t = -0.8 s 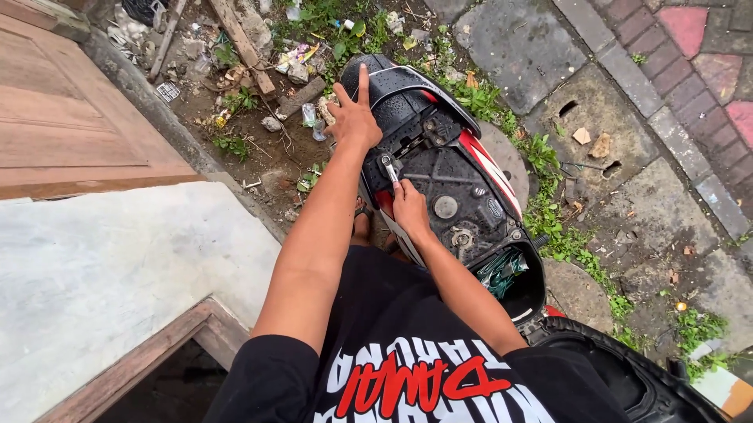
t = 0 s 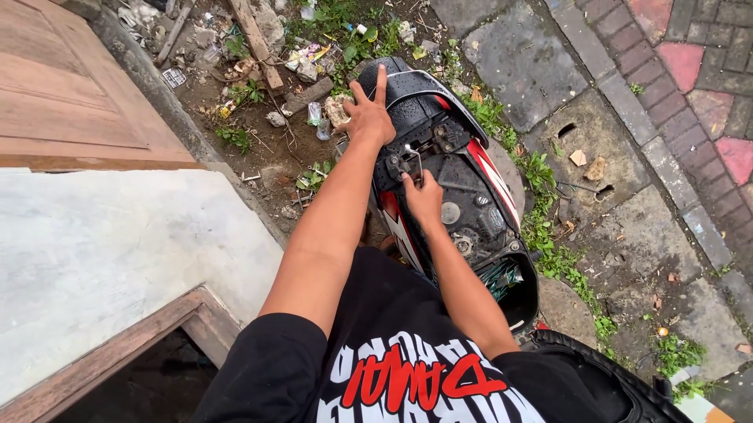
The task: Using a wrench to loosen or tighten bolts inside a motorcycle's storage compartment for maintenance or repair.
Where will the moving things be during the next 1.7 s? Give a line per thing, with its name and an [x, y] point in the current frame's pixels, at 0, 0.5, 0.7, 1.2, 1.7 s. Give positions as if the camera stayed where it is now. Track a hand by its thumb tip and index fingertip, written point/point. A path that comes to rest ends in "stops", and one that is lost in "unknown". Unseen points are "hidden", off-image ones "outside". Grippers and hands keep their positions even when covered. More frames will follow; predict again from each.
silver ratchet wrench: [416, 166] [402, 179] [401, 178] [416, 159] [403, 177]
right hand: [405, 174]/[413, 186] [406, 187]/[400, 198] [405, 185]/[405, 201] [417, 159]/[418, 160] [407, 185]/[406, 201]

